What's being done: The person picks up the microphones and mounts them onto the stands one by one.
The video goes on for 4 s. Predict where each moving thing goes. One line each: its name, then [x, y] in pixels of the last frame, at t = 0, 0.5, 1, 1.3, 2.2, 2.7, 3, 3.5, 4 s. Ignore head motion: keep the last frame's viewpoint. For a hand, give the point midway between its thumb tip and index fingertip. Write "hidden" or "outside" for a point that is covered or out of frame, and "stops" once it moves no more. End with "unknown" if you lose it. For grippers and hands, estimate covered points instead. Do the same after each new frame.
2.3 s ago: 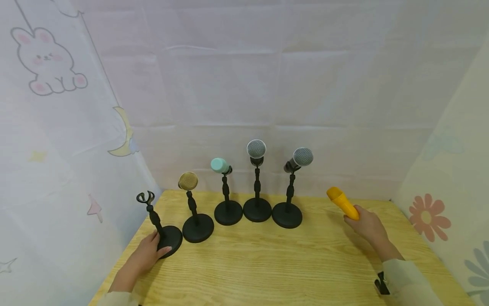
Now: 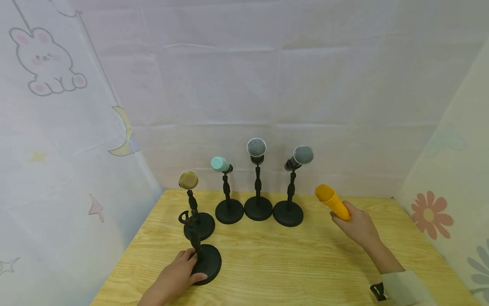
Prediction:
orange microphone: [332, 201] [330, 201] [327, 202] [324, 202] [319, 201] [315, 201] [313, 201] [310, 201] [306, 200]
black microphone stand: [197, 247] [207, 247] [217, 244] [224, 244] [242, 243] [251, 243] [255, 243] [262, 244] [268, 245]
left hand: [206, 268] [216, 266] [226, 265] [232, 266] [250, 264] [258, 263] [262, 263] [269, 263] [275, 264]
right hand: [341, 214] [339, 214] [335, 214] [332, 213] [324, 210] [318, 210] [315, 208] [310, 207] [305, 207]

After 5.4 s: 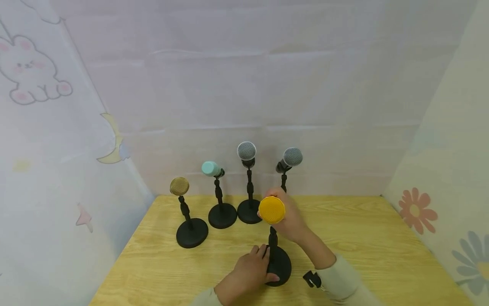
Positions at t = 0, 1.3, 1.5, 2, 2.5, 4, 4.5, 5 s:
orange microphone: [272, 210] [275, 218] [275, 221] [274, 220] [276, 219] stops
right hand: [268, 208] [268, 209] [268, 210] [267, 213] [266, 216] [287, 247] [281, 263] [281, 269]

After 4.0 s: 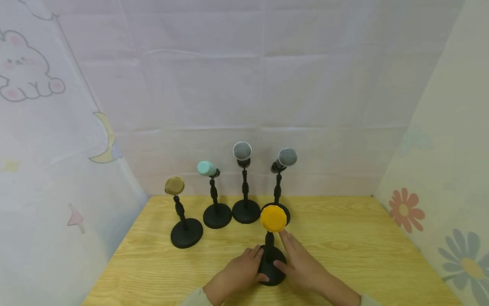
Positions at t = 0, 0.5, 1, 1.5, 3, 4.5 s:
orange microphone: [274, 218] [274, 218] [274, 219] [288, 215] [324, 190] hidden
black microphone stand: [270, 247] [270, 247] [269, 247] [279, 244] [309, 223] hidden
left hand: [272, 267] [271, 268] [272, 268] [282, 264] [310, 240] unknown
right hand: [281, 246] [276, 262] [275, 268] [285, 264] [312, 240] unknown

